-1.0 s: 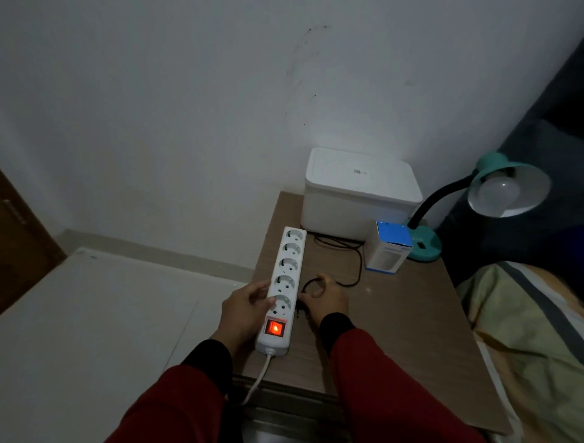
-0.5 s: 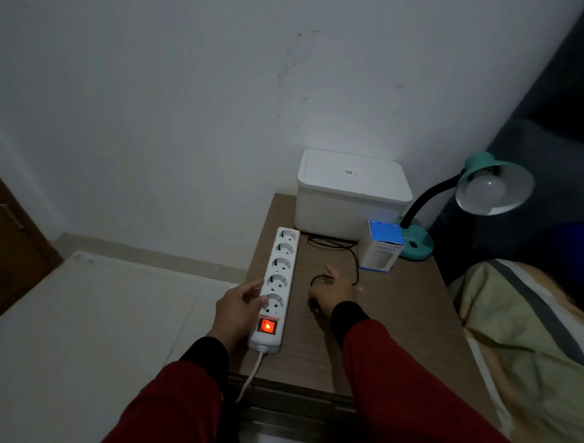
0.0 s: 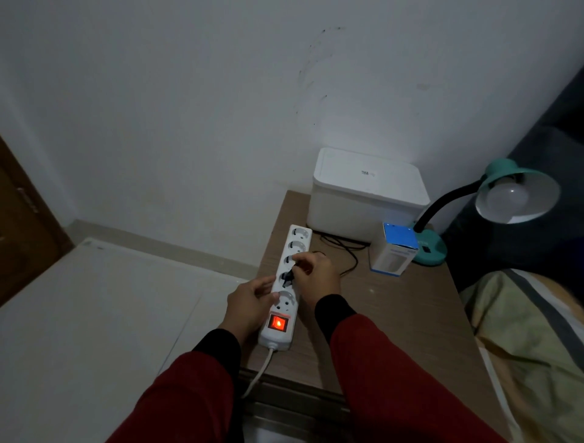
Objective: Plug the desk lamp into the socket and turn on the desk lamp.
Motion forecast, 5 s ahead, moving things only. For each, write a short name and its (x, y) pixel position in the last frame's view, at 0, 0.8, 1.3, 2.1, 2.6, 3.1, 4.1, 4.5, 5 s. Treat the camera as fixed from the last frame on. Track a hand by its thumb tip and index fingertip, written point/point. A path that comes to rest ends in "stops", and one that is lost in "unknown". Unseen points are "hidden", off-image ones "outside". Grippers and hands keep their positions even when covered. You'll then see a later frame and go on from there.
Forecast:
left hand: (278, 293)/(275, 275) (277, 293)/(274, 274) (286, 284)/(272, 280) (435, 271)/(422, 267) (439, 289)/(422, 273) (437, 292)/(423, 272) (432, 292)/(418, 275) stops
right hand: (296, 267)/(291, 257) (291, 277)/(286, 271) (331, 293)/(332, 266) (473, 279)/(470, 275) (435, 277)/(438, 252) (431, 267)/(431, 247) (431, 268)/(430, 253) (431, 268)/(431, 254) (432, 266)/(428, 246)

